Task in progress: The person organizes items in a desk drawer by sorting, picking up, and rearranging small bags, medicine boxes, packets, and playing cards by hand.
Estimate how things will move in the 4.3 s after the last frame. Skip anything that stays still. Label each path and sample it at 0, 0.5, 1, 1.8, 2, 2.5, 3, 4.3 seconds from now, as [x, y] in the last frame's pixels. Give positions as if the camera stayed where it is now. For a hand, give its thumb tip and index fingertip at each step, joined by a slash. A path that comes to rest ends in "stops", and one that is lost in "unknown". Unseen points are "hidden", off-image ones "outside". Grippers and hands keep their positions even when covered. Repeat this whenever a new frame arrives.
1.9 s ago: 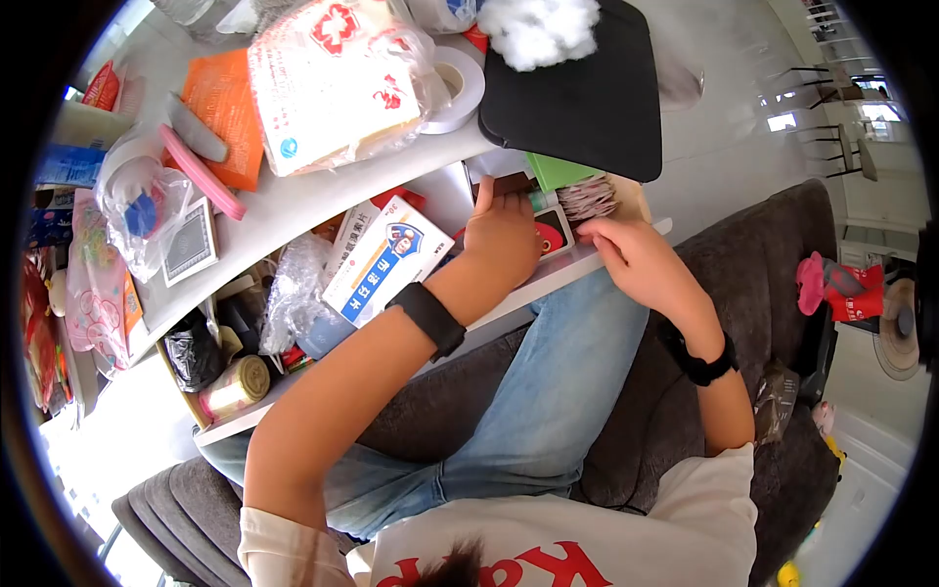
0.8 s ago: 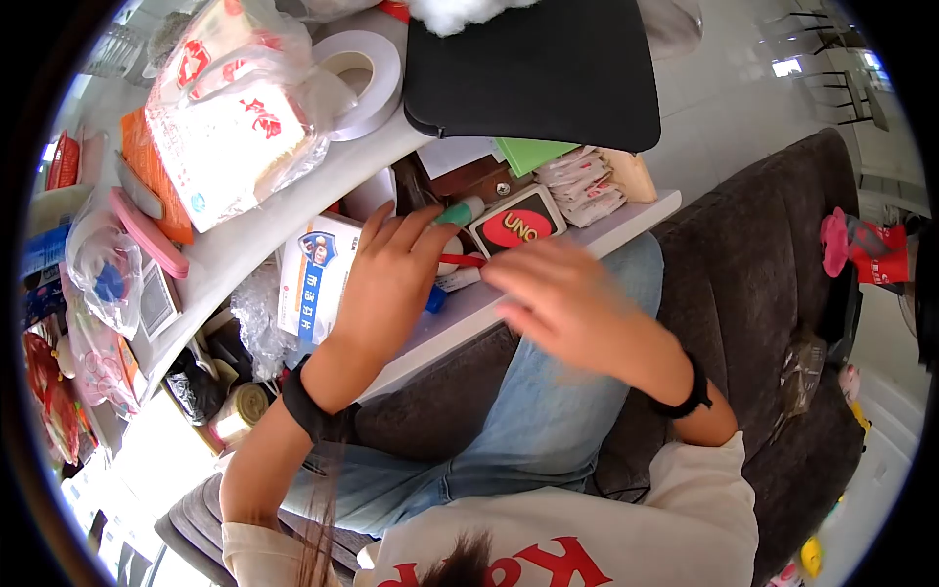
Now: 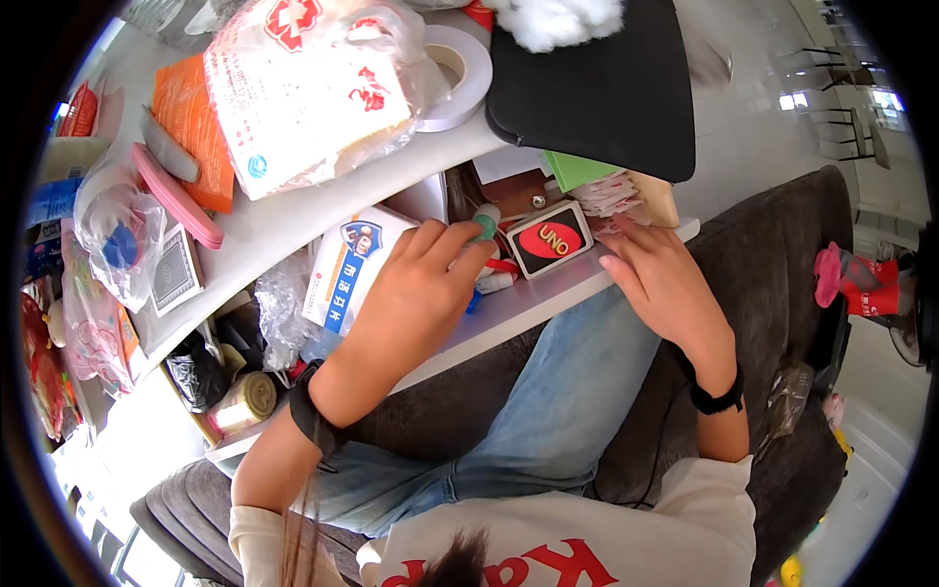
green tube with white cap: [484, 223] [432, 251] [371, 329] [561, 207] [559, 195] [547, 221] [458, 205] [453, 303]
stack of UNO cards: [550, 239] [550, 239] [550, 239] [550, 239] [550, 239] [550, 239] [541, 245] [516, 254]
left hand: [459, 282]/[487, 245] [410, 288]/[427, 245] [369, 353]/[373, 314] [538, 255]/[556, 221] [552, 238]/[565, 211] [539, 248]/[550, 198] [478, 237]/[477, 184] [424, 321]/[439, 284]
right hand: [608, 260]/[616, 241] [601, 256]/[613, 246] [588, 252]/[597, 253] [612, 233]/[618, 240] [617, 226]/[619, 233] [576, 232]/[562, 216] [568, 235]/[541, 209] [526, 232]/[501, 214]

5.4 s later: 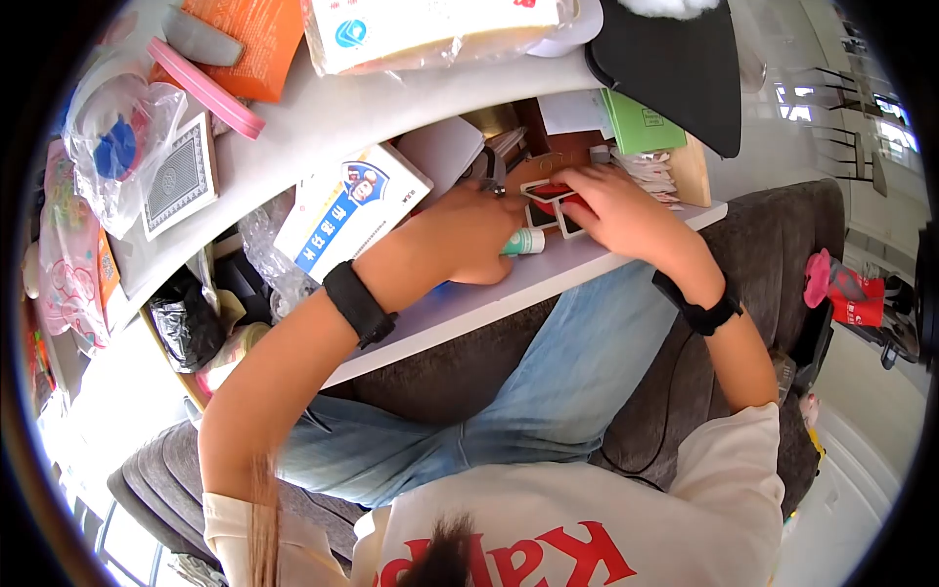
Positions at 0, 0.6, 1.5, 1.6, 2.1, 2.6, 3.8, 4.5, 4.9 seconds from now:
green tube with white cap: [519, 242] [522, 239] [523, 236] [522, 237] [522, 237] [524, 236] [539, 236] [568, 227] [566, 231]
stack of UNO cards: [560, 205] [589, 207] [593, 207] [590, 206] [557, 205] [561, 207] [577, 204] [587, 200] [587, 200]
small brown bottle with white cap: [599, 153] [599, 153] [599, 153] [599, 153] [599, 153] [599, 153] hidden [597, 155] [551, 166]
left hand: [498, 263]/[508, 233] [500, 258]/[512, 222] [513, 252]/[517, 224] [509, 252]/[518, 222] [507, 254]/[520, 221] [506, 255]/[515, 223] [511, 253]/[534, 224] [543, 242]/[552, 218] [551, 244]/[562, 222]
right hand: [570, 205]/[560, 183] [605, 228]/[601, 222] [632, 206]/[610, 189] [624, 200]/[596, 177] [550, 212]/[551, 177] [557, 199]/[542, 178] [604, 211]/[577, 175] [631, 182]/[614, 175] [622, 188]/[597, 167]

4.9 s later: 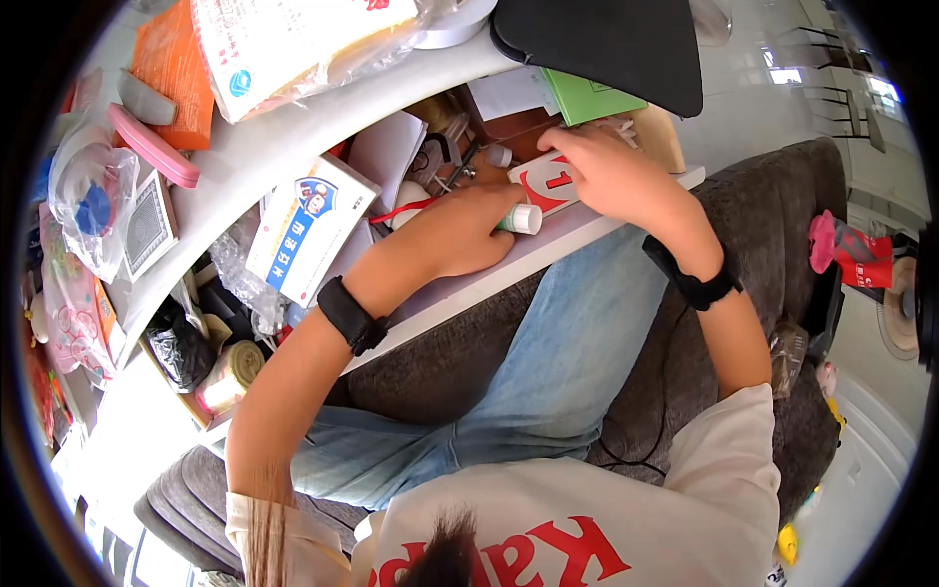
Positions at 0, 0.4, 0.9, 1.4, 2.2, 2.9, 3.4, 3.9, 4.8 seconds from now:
green tube with white cap: [518, 220] [515, 220] [532, 204] [538, 183] [549, 146] [549, 146] [549, 146] [533, 146] [502, 184]
small brown bottle with white cap: [503, 154] [494, 186] stops
left hand: [505, 235]/[516, 210] [501, 234]/[517, 204] [505, 216]/[512, 197] [543, 168]/[550, 143] [495, 185]/[491, 176] [504, 180]/[503, 167] [511, 195]/[520, 164] [502, 188]/[497, 165] [484, 215]/[462, 208]
right hand: [575, 166]/[547, 148] [526, 174]/[483, 153] [647, 175]/[624, 158] [652, 164]/[641, 157] [628, 177]/[617, 162] [621, 176]/[614, 171] [586, 185]/[581, 165] [544, 168]/[553, 122] [579, 184]/[580, 154]

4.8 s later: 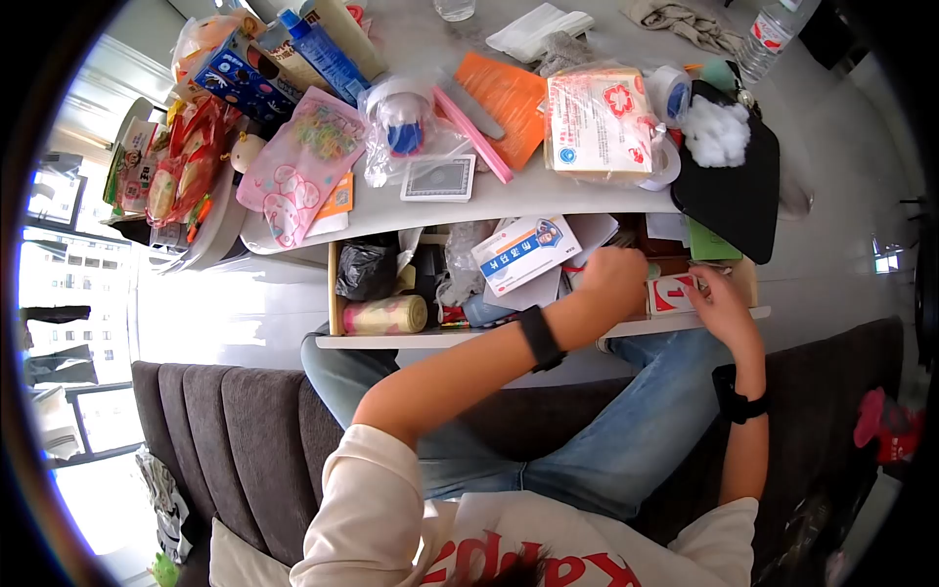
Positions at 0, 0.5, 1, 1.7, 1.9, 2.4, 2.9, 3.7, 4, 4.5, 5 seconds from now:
green tube with white cap: [651, 271] [338, 222] [353, 174] [363, 171] stops
deck of grey-backed playing cards: [437, 178] [437, 178] [437, 178] [431, 188] [430, 181] [411, 179] [422, 205] [504, 209] [476, 382] [424, 400] [374, 354]
left hand: [636, 287]/[625, 279] [300, 224]/[314, 248] [351, 194]/[348, 196] [410, 198]/[397, 154] [399, 190]/[391, 157] [363, 284]/[364, 258] [253, 297]/[268, 258] [220, 337]/[213, 300] [439, 410]/[466, 326] [440, 408]/[409, 367] [372, 339]/[370, 312]
right hand: [689, 289]/[694, 273] [443, 235]/[447, 186] [432, 222]/[451, 164] [427, 212]/[439, 148] [424, 204]/[425, 135] [425, 218]/[421, 168] [452, 218]/[426, 193] [502, 226]/[492, 198] [480, 400]/[484, 386] [451, 377]/[430, 375] [474, 315]/[456, 288]

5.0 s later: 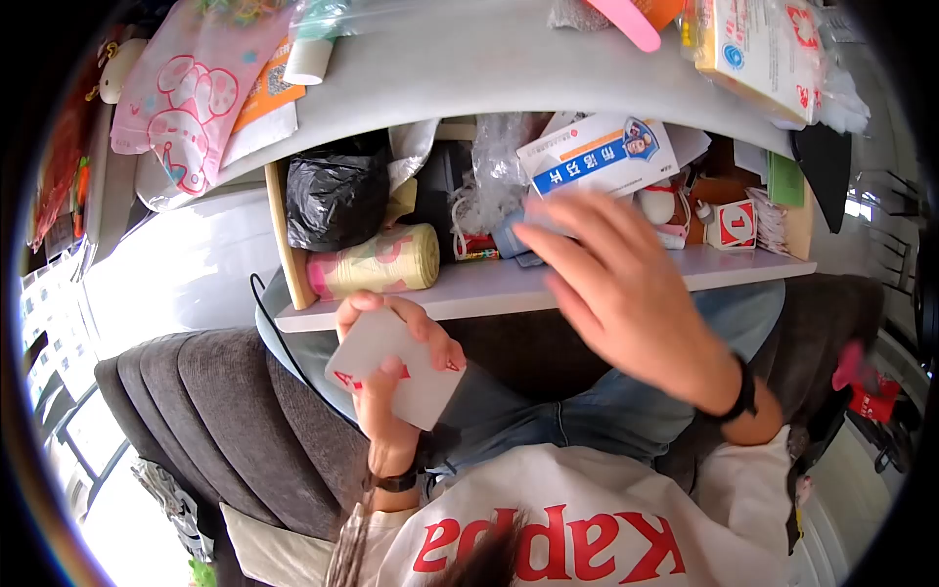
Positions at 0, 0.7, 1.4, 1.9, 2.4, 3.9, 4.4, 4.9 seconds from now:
deck of grey-backed playing cards: [393, 368] [381, 274] [383, 271] [386, 274] [387, 272] [404, 280] [408, 276] [414, 270]
white and blue medicine box: [597, 158] [682, 152] [693, 155] [693, 155] [709, 160] [689, 204] [689, 204] [612, 165]
clear bubble wrap bag: [499, 161] [537, 164] [636, 171] [609, 151] [644, 140] [580, 228] stops
white folded paper: [684, 147] [656, 188] [633, 219] [643, 209] [652, 200] [659, 205] [652, 193] [614, 145]
left hand: [396, 365]/[370, 296] [411, 261]/[397, 202] [411, 264]/[395, 195] [415, 265]/[400, 197] [412, 265]/[401, 194] [416, 260]/[398, 191] [417, 254]/[395, 187] [425, 249]/[399, 184]
right hand: [564, 284]/[532, 239] [598, 225]/[558, 172] [671, 198]/[660, 190] [615, 245]/[602, 230] [672, 214]/[668, 199] [669, 219]/[688, 178] [679, 187]/[700, 158] [574, 227]/[593, 168]

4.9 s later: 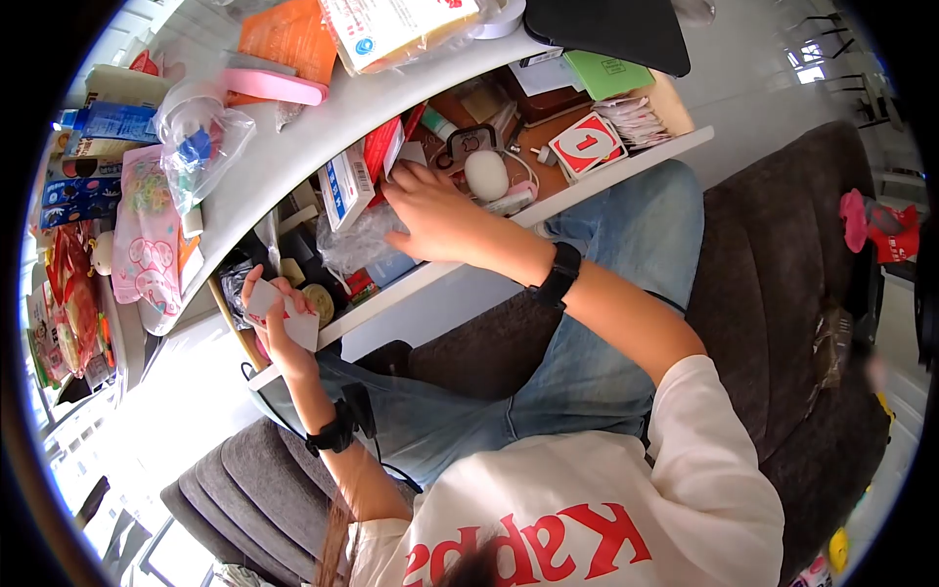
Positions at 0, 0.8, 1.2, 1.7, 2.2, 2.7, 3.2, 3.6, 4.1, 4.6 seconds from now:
deck of grey-backed playing cards: [283, 314] [281, 317] [233, 392] [252, 294] [261, 272] [274, 279] [265, 303] [271, 322] [237, 372] [239, 362]
white folded paper: [409, 156] [426, 169] [424, 160] stops
grey-backed playing card: hidden hidden hidden hidden [273, 233] [264, 231] [275, 236] [284, 246] [253, 266] [263, 276]
black plastic bag bundle: [236, 289] [236, 289] [236, 289] [236, 289] [218, 294] [222, 306] [218, 327] [217, 326] [221, 307] [222, 313]
left hand: [278, 298]/[260, 267] [276, 300]/[257, 270] [220, 381]/[208, 351] [255, 305]/[250, 270] [264, 281]/[257, 254] [275, 296]/[264, 253] [277, 310]/[255, 272] [284, 338]/[262, 291] [250, 366]/[232, 332] [249, 359]/[227, 323]
right hand: [394, 237]/[388, 186] [431, 175]/[441, 158] [302, 294]/[266, 287] [310, 269]/[287, 245] [308, 309]/[282, 283] [273, 225]/[266, 206] [294, 229]/[294, 219] [308, 241]/[308, 232] [253, 257]/[266, 250] [274, 269]/[288, 265]

